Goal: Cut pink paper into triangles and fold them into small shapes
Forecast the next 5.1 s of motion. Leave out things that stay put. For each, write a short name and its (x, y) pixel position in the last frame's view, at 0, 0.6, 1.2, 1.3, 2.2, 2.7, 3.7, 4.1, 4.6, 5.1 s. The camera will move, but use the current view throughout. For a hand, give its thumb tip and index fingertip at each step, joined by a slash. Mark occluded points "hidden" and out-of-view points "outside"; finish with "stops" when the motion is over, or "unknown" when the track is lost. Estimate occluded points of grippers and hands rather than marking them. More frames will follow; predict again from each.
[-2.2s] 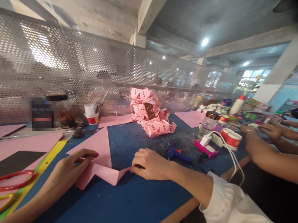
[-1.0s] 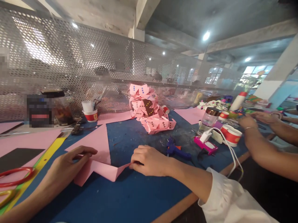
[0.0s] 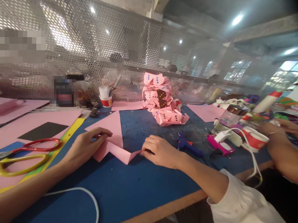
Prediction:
folded pink paper strip: (118, 152) (121, 153) (123, 153) (123, 153) (126, 155) (125, 160) (130, 148) (128, 152) stops
left hand: (107, 135)/(111, 135) (107, 135)/(111, 135) (108, 135)/(113, 136) (108, 135)/(113, 135) (109, 137)/(114, 137) (109, 138)/(115, 137) (108, 144)/(115, 144) (110, 145)/(117, 145) stops
right hand: (141, 153)/(145, 154) (142, 152)/(145, 154) (144, 152)/(148, 155) (144, 152)/(148, 154) (146, 143)/(142, 143) (133, 156)/(134, 156) (148, 138)/(146, 142) (143, 143)/(142, 146) (141, 144)/(142, 147) (143, 142)/(143, 146)

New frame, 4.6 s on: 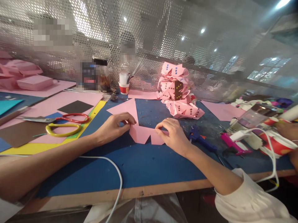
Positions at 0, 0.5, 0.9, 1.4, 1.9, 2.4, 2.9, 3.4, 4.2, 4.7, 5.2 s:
left hand: (130, 126)/(134, 127) (130, 126)/(136, 127) (130, 128)/(136, 128) (132, 129)/(137, 130) (134, 128)/(137, 129) (135, 128)/(137, 129) (138, 129)/(137, 130) stops
right hand: (157, 130)/(158, 133) (160, 128)/(159, 131) (156, 128)/(154, 128) (136, 130)/(140, 130) (136, 131)/(140, 130) (141, 128)/(143, 130) (141, 128)/(143, 130) (140, 129)/(141, 130) (141, 128)/(143, 130) (140, 129)/(142, 131) (140, 130)/(141, 131)

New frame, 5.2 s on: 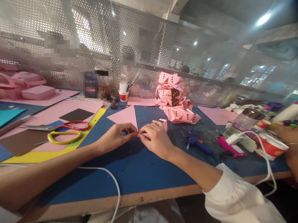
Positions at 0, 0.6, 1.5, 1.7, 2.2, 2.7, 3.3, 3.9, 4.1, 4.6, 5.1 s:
folded pink paper strip: (146, 136) (146, 137) (163, 123) (163, 124) (162, 123) (161, 122) (157, 121) (151, 120) (148, 120) (147, 121) (151, 120)
left hand: (138, 134)/(137, 135) (139, 135)/(137, 138) (138, 135)/(136, 138) (140, 135)/(136, 138) (139, 135)/(136, 139) (138, 135)/(137, 138) (137, 136)/(137, 139) (138, 138)/(137, 140) (137, 139)/(137, 141) (136, 142)/(135, 143) (137, 139)/(137, 142)
right hand: (140, 134)/(140, 136) (139, 135)/(140, 136) (139, 136)/(140, 136) (139, 136)/(140, 137) (140, 136)/(139, 137) (139, 135)/(139, 138) (138, 136)/(139, 137) (138, 136)/(138, 137) (138, 137)/(138, 139) stops

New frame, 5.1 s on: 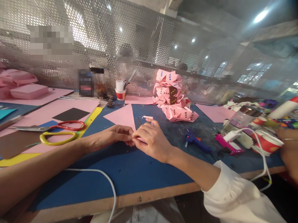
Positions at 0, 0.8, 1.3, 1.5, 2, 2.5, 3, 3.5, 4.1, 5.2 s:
folded pink paper strip: (148, 118) (146, 119) (148, 116) (148, 117) (144, 139) (144, 135) (140, 133) (138, 127) (143, 127) (141, 128)
left hand: (134, 139)/(134, 142) (135, 140)/(135, 141) (135, 139)/(136, 139) (135, 139)/(136, 138) (136, 139)/(136, 138) (137, 135)/(136, 136) (136, 135)/(135, 135) (133, 127)/(131, 130) (131, 125)/(129, 126) (128, 120)/(125, 123)
right hand: (135, 138)/(136, 140) (135, 137)/(134, 140) (137, 136)/(137, 139) (137, 135)/(137, 138) (138, 136)/(137, 139) (138, 134)/(137, 136) (136, 133)/(137, 131) (139, 130)/(141, 129) (148, 121)/(147, 125) (152, 121)/(149, 123)

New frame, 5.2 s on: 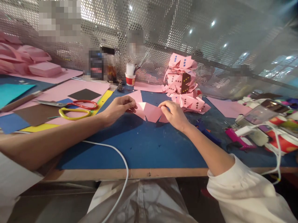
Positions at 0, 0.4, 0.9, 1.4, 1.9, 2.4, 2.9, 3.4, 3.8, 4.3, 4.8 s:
folded pink paper strip: (151, 113) (151, 112) (150, 110) (148, 112) (150, 111) (154, 109) (155, 110) (155, 110) (154, 111) (153, 109) (159, 108)
pink paper triangle: (136, 96) (136, 96) (136, 96) (136, 96) (136, 96) (136, 96) (132, 97) (134, 98) (132, 96) (126, 92) (101, 72)
left hand: (140, 104)/(136, 107) (139, 103)/(136, 107) (140, 102)/(137, 106) (141, 105)/(137, 108) (138, 105)/(138, 98) (141, 115)/(142, 110) (141, 116)/(141, 114) (138, 107)/(138, 109) (131, 94)/(131, 95) (121, 82)/(121, 80) (73, 43)/(66, 37)
right hand: (163, 107)/(159, 109) (163, 109)/(160, 110) (162, 108)/(160, 110) (160, 108)/(157, 110) (163, 106)/(160, 108) (166, 105)/(163, 108) (164, 107)/(161, 107) (163, 107)/(161, 105) (163, 107)/(160, 106) (160, 109)/(154, 109) (151, 119)/(145, 120)

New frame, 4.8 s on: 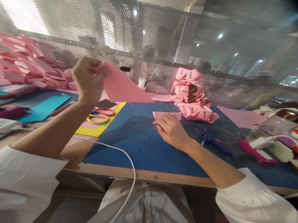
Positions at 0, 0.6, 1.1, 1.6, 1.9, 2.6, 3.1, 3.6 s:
pink paper triangle: (121, 87) (94, 74) (85, 100) (89, 109) (89, 100) (86, 103) stops
brown paper square: (72, 118) (72, 118) (72, 118) (72, 118) (72, 118) (72, 118) (66, 122) (112, 121)
left hand: (104, 68)/(100, 65) (75, 48)/(71, 44) (79, 94)/(79, 92) (85, 111)/(89, 106) (84, 102)/(86, 97) (80, 125)/(82, 119) (62, 111)/(66, 111) (104, 107)/(106, 104)

